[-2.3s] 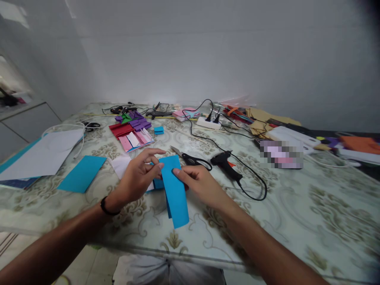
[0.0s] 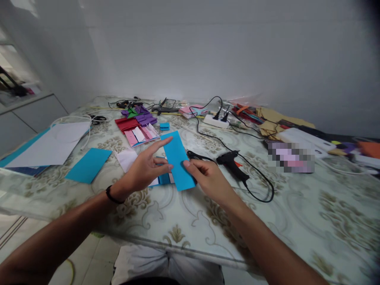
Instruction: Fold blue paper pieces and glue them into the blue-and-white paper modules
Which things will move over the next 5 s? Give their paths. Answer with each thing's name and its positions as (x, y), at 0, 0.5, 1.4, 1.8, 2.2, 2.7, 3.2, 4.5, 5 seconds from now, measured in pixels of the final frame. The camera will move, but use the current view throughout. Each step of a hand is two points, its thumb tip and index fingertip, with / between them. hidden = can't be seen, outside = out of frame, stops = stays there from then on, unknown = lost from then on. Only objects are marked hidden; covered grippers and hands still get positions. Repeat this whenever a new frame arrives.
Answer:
blue folded paper sheet: (178, 161) (174, 156) (175, 157) (174, 165) (177, 182) (182, 193) (172, 173) (178, 173) (174, 165)
left hand: (174, 166)/(172, 136) (173, 162)/(166, 132) (173, 162)/(167, 132) (172, 158)/(164, 132) (172, 166)/(173, 155) (173, 174)/(173, 176) (163, 156)/(160, 158) (171, 163)/(171, 165) (165, 153)/(163, 155)
right hand: (182, 161)/(193, 178) (182, 161)/(193, 181) (181, 164)/(192, 177) (180, 166)/(191, 180) (178, 172)/(185, 184) (176, 178)/(180, 186) (193, 176)/(201, 181) (193, 175)/(192, 175) (201, 159)/(200, 158)

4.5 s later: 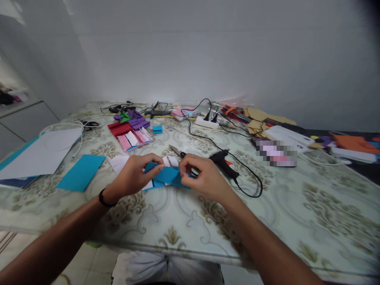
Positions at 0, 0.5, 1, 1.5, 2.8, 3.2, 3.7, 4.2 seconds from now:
blue folded paper sheet: (170, 176) (166, 168) (170, 180) (179, 172) (171, 175) (169, 181) (155, 157) (165, 166)
left hand: (163, 166)/(163, 168) (156, 157)/(155, 159) (165, 174)/(166, 176) (156, 158)/(152, 162) (164, 167)/(163, 170) (169, 174)/(171, 176) (148, 144)/(147, 152) (160, 152)/(160, 164)
right hand: (185, 176)/(183, 177) (191, 161)/(191, 160) (179, 175)/(179, 177) (191, 166)/(191, 167) (180, 172)/(178, 173) (178, 178)/(176, 178) (191, 160)/(193, 161) (170, 177)/(169, 162)

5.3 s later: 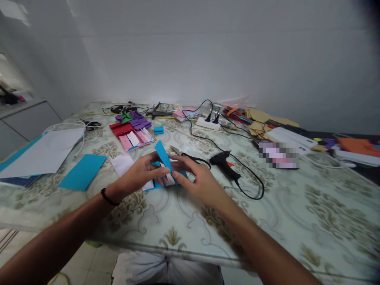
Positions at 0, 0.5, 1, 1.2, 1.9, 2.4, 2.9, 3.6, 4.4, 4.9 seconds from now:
blue folded paper sheet: (164, 158) (166, 160) (166, 167) (161, 167) (168, 174) (170, 171) (171, 171) (169, 172) (171, 174) (172, 178)
left hand: (172, 170)/(170, 164) (170, 168)/(168, 164) (166, 164)/(167, 160) (164, 160)/(164, 156) (165, 166)/(165, 165) (171, 169)/(167, 173) (172, 170)/(166, 177) (168, 165)/(166, 151) (165, 163)/(166, 155) (165, 165)/(166, 157)
right hand: (172, 173)/(167, 157) (171, 176)/(167, 157) (176, 167)/(171, 152) (179, 169)/(172, 146) (171, 184)/(165, 182) (171, 175)/(176, 177) (171, 174)/(180, 175) (173, 167)/(182, 174) (174, 167)/(183, 173) (179, 160)/(187, 174)

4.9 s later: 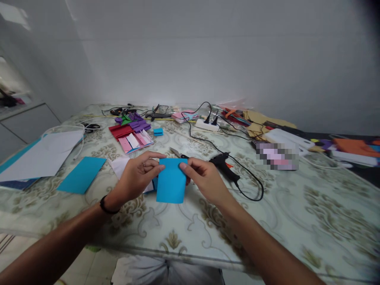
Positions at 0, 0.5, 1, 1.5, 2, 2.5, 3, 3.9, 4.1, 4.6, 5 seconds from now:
blue folded paper sheet: (172, 180) (171, 181) (174, 178) (174, 175) (173, 170) (172, 166) (169, 162) (171, 170) (171, 172) (172, 179) (171, 187)
left hand: (165, 168)/(166, 159) (165, 167)/(166, 159) (167, 176)/(172, 157) (167, 172)/(170, 153) (165, 172)/(168, 150) (164, 168)/(164, 147) (163, 165)/(161, 143) (169, 172)/(165, 152) (169, 173)/(165, 157) (169, 178)/(169, 163) (167, 175)/(156, 182)
right hand: (179, 163)/(187, 176) (179, 163)/(186, 181) (181, 161)/(189, 178) (179, 162)/(188, 179) (177, 163)/(187, 181) (176, 165)/(188, 185) (176, 167)/(187, 185) (177, 166)/(189, 180) (176, 167)/(188, 180) (176, 170)/(184, 181) (173, 174)/(182, 186)

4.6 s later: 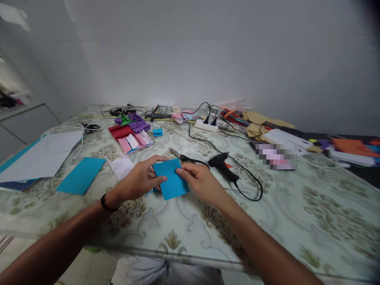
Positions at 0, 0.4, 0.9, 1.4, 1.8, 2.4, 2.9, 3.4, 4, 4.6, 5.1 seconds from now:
blue folded paper sheet: (171, 179) (170, 188) (171, 193) (171, 195) (171, 191) (168, 182) (166, 188) (156, 175) (167, 189) (167, 184) (169, 192)
left hand: (168, 178)/(168, 164) (167, 175)/(156, 182) (166, 180)/(154, 185) (166, 183)/(155, 188) (167, 180)/(154, 187) (165, 170)/(149, 179) (168, 176)/(168, 182) (157, 161)/(156, 166) (167, 175)/(169, 179) (164, 171)/(161, 177) (165, 183)/(164, 187)
right hand: (176, 170)/(184, 181) (172, 174)/(182, 186) (172, 176)/(176, 186) (171, 175)/(170, 184) (171, 173)/(171, 178) (175, 173)/(176, 176) (173, 179)/(173, 181) (186, 167)/(188, 170) (175, 178)/(174, 180) (185, 172)/(185, 174) (174, 181)/(174, 184)

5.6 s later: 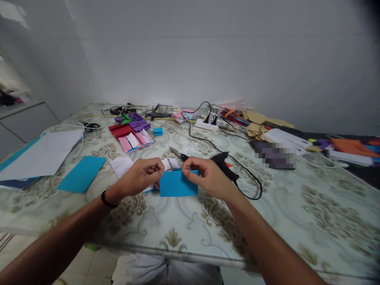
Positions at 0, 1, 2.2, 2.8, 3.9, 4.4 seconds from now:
blue folded paper sheet: (178, 183) (168, 192) (168, 191) (175, 185) (172, 170) (171, 171)
left hand: (164, 175)/(161, 178) (167, 182)/(165, 188) (165, 181)/(164, 187) (159, 177)/(159, 182) (174, 188)/(173, 157) (171, 182)/(170, 152)
right hand: (183, 172)/(184, 175) (181, 181)/(179, 181) (183, 178)/(182, 177) (185, 176)/(183, 176) (178, 164)/(180, 161) (171, 179)/(170, 160)

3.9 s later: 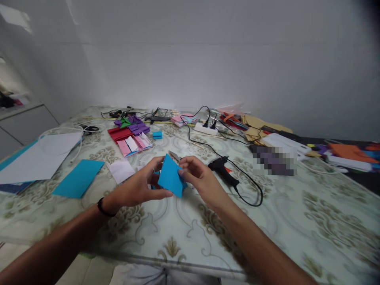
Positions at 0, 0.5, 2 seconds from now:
left hand: (173, 195)/(172, 162) (170, 188)/(169, 157) (164, 172)/(172, 165)
right hand: (177, 170)/(179, 166) (169, 185)/(169, 165) (177, 173)/(172, 163)

